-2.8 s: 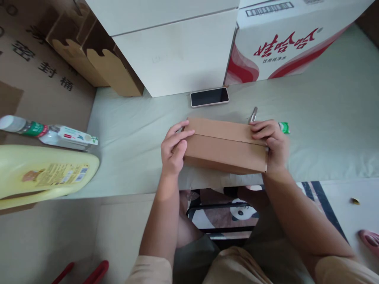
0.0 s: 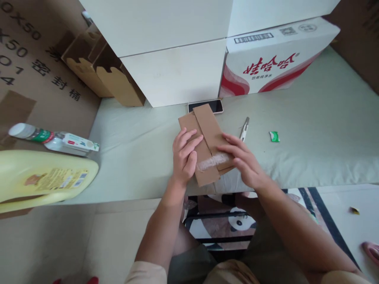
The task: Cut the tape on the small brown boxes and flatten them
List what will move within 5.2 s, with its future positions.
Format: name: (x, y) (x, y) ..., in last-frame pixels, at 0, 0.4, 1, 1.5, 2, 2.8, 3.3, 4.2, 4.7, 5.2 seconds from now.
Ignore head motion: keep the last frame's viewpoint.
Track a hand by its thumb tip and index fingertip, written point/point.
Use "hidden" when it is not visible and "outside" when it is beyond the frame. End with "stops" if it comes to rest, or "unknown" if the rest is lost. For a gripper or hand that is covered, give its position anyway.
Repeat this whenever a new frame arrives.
small brown cardboard box: (205, 144) (207, 143) (210, 142) (211, 141) (210, 141) (209, 142) (197, 138) (209, 135) (209, 151) hidden
white utility knife: (244, 132) (246, 133) (268, 201) (265, 191) (261, 194) (246, 147) (243, 136) hidden hidden hidden
left hand: (194, 150)/(203, 137) (195, 150)/(203, 136) (199, 153)/(207, 135) (199, 153)/(206, 135) (199, 151)/(205, 135) (195, 153)/(202, 136) (152, 150)/(172, 137) (184, 150)/(178, 138) (181, 149)/(174, 140) unknown
right hand: (233, 155)/(218, 147) (241, 148)/(240, 144) (250, 207)/(251, 195) (258, 187)/(248, 186) (252, 188)/(242, 188) unknown

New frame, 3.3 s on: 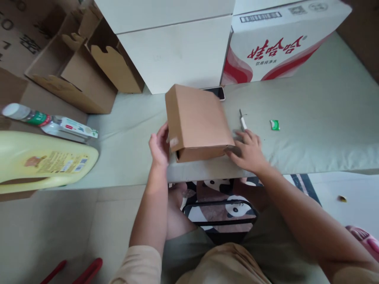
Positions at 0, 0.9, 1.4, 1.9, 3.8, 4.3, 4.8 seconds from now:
small brown cardboard box: (198, 124) (211, 122) (210, 138) hidden hidden hidden hidden
small brown cardboard box: (115, 62) (115, 62) (115, 62) (115, 62) (115, 62) (113, 53) (185, 140)
left hand: (153, 134)/(173, 122) (185, 135)/(178, 125) (182, 136)/(174, 128) unknown
right hand: (227, 151)/(229, 141) (238, 138)/(241, 140) (260, 131)/(258, 141) (270, 124)/(256, 130) (220, 100)/(215, 96) (105, 67)/(106, 73) (209, 118)/(215, 139)

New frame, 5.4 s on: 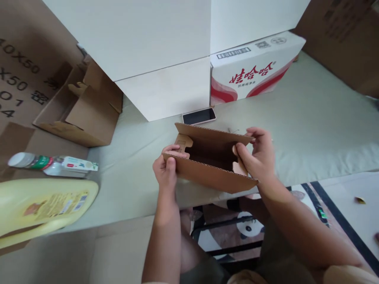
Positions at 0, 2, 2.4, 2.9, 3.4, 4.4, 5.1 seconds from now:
small brown cardboard box: (210, 158) (209, 132) (215, 145) (208, 148) (207, 148) (212, 149) (205, 142)
white utility knife: (234, 143) (234, 143) (234, 143) (234, 143) (234, 143) (280, 155) (227, 173)
right hand: (237, 144)/(243, 134) (232, 158)/(230, 132) (229, 159)/(222, 144) (226, 164)/(215, 150) (228, 162)/(216, 150) (256, 162)/(263, 145) (217, 166)/(209, 160)

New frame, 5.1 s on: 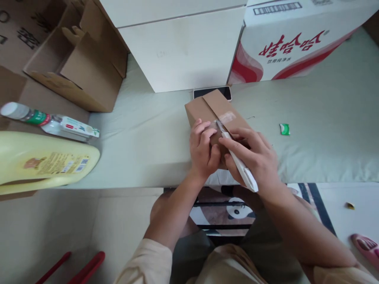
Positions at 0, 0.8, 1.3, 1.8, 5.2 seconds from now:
small brown cardboard box: (216, 122) (221, 130) (211, 128) (209, 119) (223, 121)
white utility knife: (238, 158) (324, 166) (259, 126) (252, 133) (252, 133)
left hand: (215, 145)/(217, 132) (209, 147)/(210, 135) (171, 131)/(177, 127) (171, 133)/(167, 120) (170, 134)/(172, 129)
right hand: (227, 149)/(219, 142) (355, 193)/(317, 160) (248, 145)/(241, 133) (232, 154)/(233, 141) (253, 131)/(250, 128)

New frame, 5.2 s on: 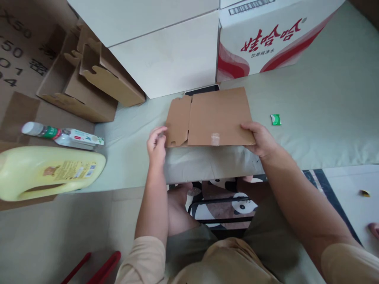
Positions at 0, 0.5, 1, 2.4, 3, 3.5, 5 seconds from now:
small brown cardboard box: (210, 118) (285, 114) hidden hidden hidden hidden hidden
small brown cardboard box: (111, 77) (111, 77) (111, 77) hidden (183, 148) (206, 134) (194, 117)
left hand: (163, 135)/(165, 131) (159, 131)/(155, 131) (168, 130)/(165, 129) (130, 142)/(130, 142) (126, 145)/(143, 131) (163, 140)/(181, 137) (146, 130)/(154, 125)
right hand: (240, 124)/(237, 123) (312, 156)/(319, 158) (362, 60)/(374, 58) unknown

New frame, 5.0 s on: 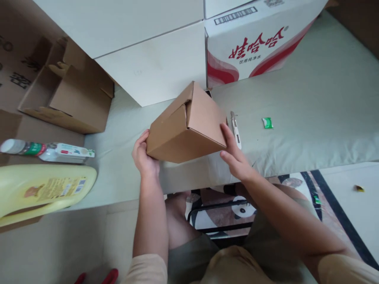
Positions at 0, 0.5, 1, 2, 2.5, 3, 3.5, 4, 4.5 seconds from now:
small brown cardboard box: (187, 126) (185, 128) (214, 147) (207, 161) (215, 165) stops
white utility knife: (236, 130) (236, 130) (236, 130) (261, 129) (240, 155) (223, 163) (222, 165) (224, 162) (231, 165)
left hand: (139, 141)/(148, 134) (158, 145)/(172, 135) (195, 146)/(194, 154) (182, 149)/(186, 132) (197, 150)/(194, 135) stops
right hand: (219, 152)/(222, 122) (215, 159)/(215, 127) (228, 146)/(216, 141) (256, 134)/(247, 116) (219, 152)/(223, 146) (213, 161)/(205, 160) (210, 163)/(203, 158) (215, 159)/(204, 157) (218, 160)/(209, 157)

